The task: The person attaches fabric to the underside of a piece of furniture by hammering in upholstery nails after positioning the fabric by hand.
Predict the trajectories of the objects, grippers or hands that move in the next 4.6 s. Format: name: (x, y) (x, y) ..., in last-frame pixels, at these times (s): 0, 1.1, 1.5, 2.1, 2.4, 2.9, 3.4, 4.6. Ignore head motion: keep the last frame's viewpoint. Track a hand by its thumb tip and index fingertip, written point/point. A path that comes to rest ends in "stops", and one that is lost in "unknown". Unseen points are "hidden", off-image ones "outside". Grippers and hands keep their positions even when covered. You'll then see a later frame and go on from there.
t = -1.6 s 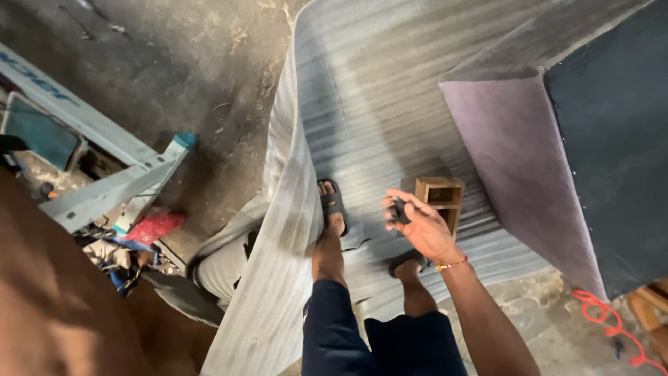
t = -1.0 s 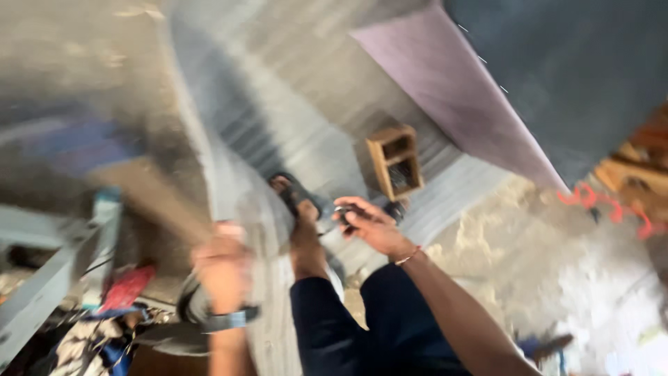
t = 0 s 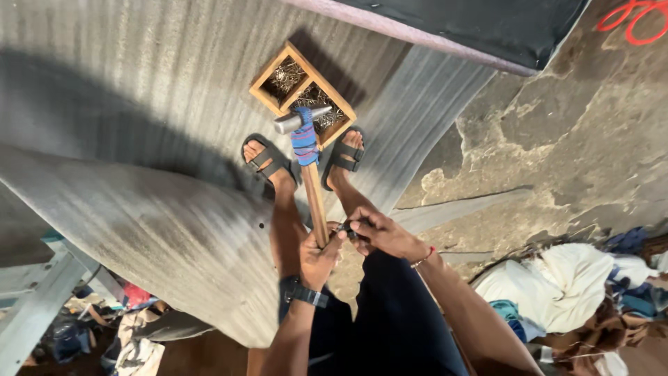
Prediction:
hammer with blue-wrapped wooden handle: (310, 175) (215, 207) (174, 175) (163, 183) (200, 176) (289, 180) (291, 169) outside
round black furniture foot: (352, 228) (309, 145) outside outside outside hidden hidden outside
left hand: (342, 234)/(340, 231) (263, 237)/(264, 240) (212, 219)/(205, 210) (196, 224)/(200, 236) (224, 201)/(229, 211) (308, 197)/(310, 205) (313, 189)/(313, 198) outside
right hand: (351, 226)/(350, 230) (281, 147)/(277, 141) outside outside (383, 69)/(367, 62) (335, 119)/(335, 110) (332, 112)/(334, 107) outside

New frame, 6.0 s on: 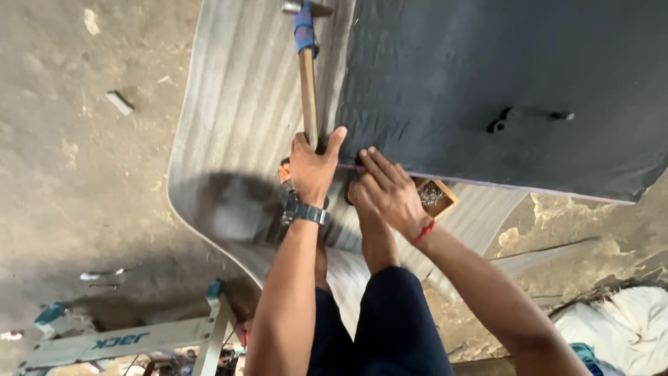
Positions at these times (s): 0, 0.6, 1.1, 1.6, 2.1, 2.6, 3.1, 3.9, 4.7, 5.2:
hammer with blue-wrapped wooden handle: (307, 78) (295, 90) (286, 100) (289, 104) (289, 107) (274, 198) (327, 210) (329, 226) (337, 205) (318, 219)
round black furniture foot: (360, 160) (344, 150) (355, 156) (355, 156) (351, 157) (357, 155) (353, 154) hidden hidden (359, 157)
small steel nail: hidden hidden (374, 155) (366, 156) (361, 157) (361, 154) (355, 149) hidden hidden (355, 155)
left hand: (345, 137)/(313, 143) (338, 154)/(315, 145) (338, 151)/(314, 148) (339, 151)/(316, 147) (341, 149)/(320, 151) (308, 229)/(299, 220) (335, 261)/(333, 250) (334, 263)/(325, 260) (338, 255)/(318, 249) (331, 261)/(327, 257)
right hand: (364, 192)/(366, 182) (350, 163)/(350, 161) (368, 157)/(371, 150) (360, 156)/(363, 152) (362, 154)/(360, 154) (365, 154)/(361, 151) (361, 158)/(359, 155) (362, 160)/(358, 157) (444, 164)/(458, 150) (446, 162)/(460, 147)

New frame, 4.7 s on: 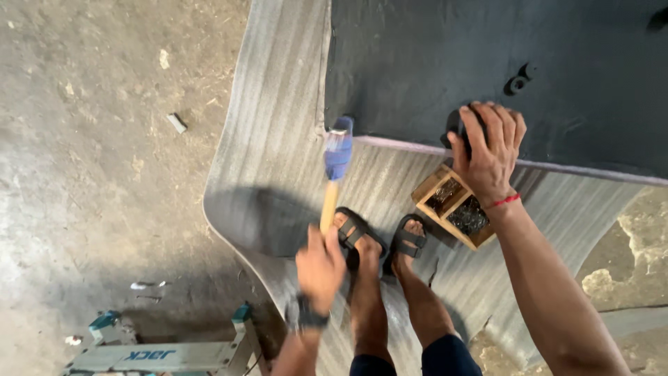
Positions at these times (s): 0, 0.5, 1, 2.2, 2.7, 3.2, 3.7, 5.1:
hammer with blue-wrapped wooden handle: (333, 186) (311, 198) (284, 322) (305, 239) (387, 283) (415, 297) (420, 293) (400, 289)
left hand: (331, 240)/(313, 235) (323, 244)/(321, 244) (330, 259)/(332, 262) (325, 268)/(324, 279) (400, 298)/(395, 305) (427, 311)/(423, 321) (432, 313)/(427, 321) (412, 304)/(410, 308)
right hand: (450, 132)/(463, 112) (451, 128)/(465, 109) (452, 129)/(462, 114) (462, 135)/(467, 121) (468, 233)/(470, 226) (457, 229)/(458, 218) (453, 229)/(455, 225) (459, 225)/(461, 222)

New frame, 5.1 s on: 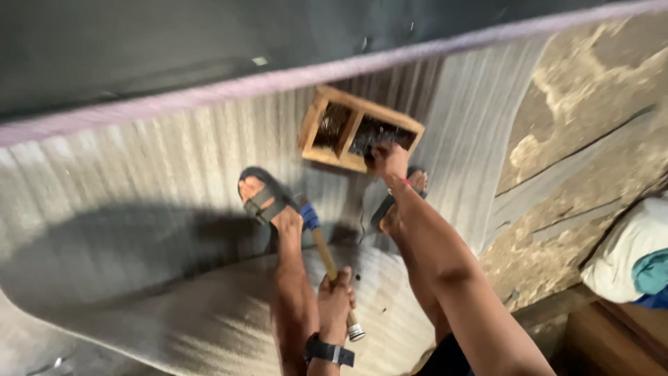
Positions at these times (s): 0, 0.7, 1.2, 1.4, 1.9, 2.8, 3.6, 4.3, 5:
hammer with blue-wrapped wooden handle: (328, 261) (320, 257) (269, 249) (288, 245) (469, 177) (577, 20) outside outside (597, 98)
left hand: (346, 273)/(346, 278) (338, 269)/(331, 281) (306, 272)/(295, 270) (329, 262)/(317, 256) (512, 213)/(500, 229) (614, 104)/(566, 118) outside outside (638, 168)/(601, 161)
right hand: (374, 152)/(376, 146) (382, 149)/(395, 146) outside outside outside outside outside outside outside

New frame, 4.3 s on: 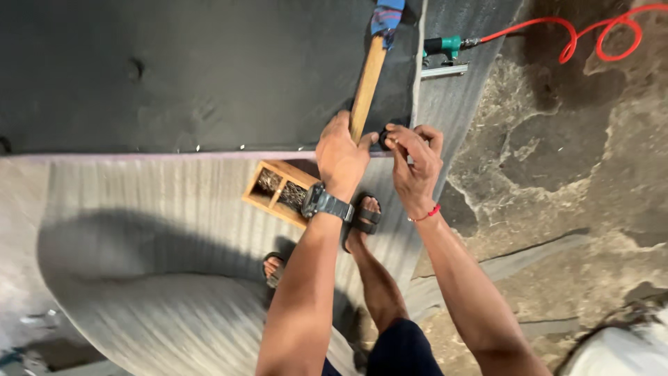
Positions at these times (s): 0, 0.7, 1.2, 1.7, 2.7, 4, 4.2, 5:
hammer with blue-wrapped wooden handle: (371, 75) (304, 192) (362, 202) (358, 211) (343, 213) (336, 261) (332, 222) (324, 316)
left hand: (375, 135)/(352, 125) (328, 237)/(326, 230) (356, 248)/(343, 239) (359, 260)/(347, 248) (355, 258)/(346, 254) (364, 266)/(357, 265) (348, 267)/(346, 266) (338, 328)/(341, 332)
right hand: (390, 140)/(391, 137) (385, 140)/(388, 136) (391, 143)/(388, 140) (390, 140)/(389, 138) (391, 159)/(435, 107) (398, 193)/(410, 161) (408, 239)/(412, 210) (414, 223)/(414, 215)

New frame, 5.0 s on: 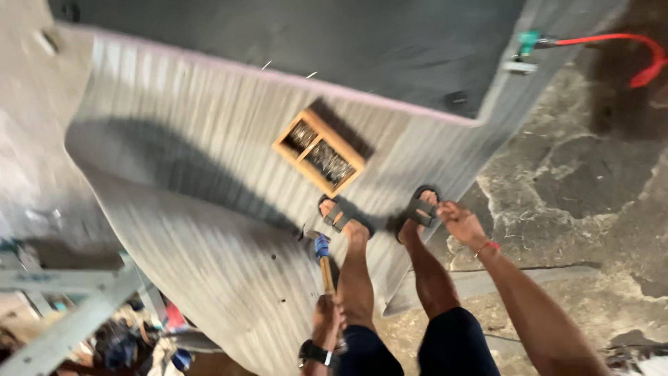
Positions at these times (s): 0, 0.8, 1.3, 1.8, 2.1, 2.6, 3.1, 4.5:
hammer with blue-wrapped wooden handle: (327, 277) (347, 251) (362, 256) (303, 233) (254, 199) outside outside outside
left hand: (338, 292)/(339, 296) (359, 266)/(355, 276) (373, 269)/(373, 279) (328, 239)/(330, 245) (301, 201)/(302, 205) outside/(474, 26) (497, 30)/(475, 52) outside/(486, 24)
right hand: (436, 210)/(437, 204) (341, 179)/(331, 169) (332, 185)/(330, 182) (358, 4)/outside outside outside outside outside

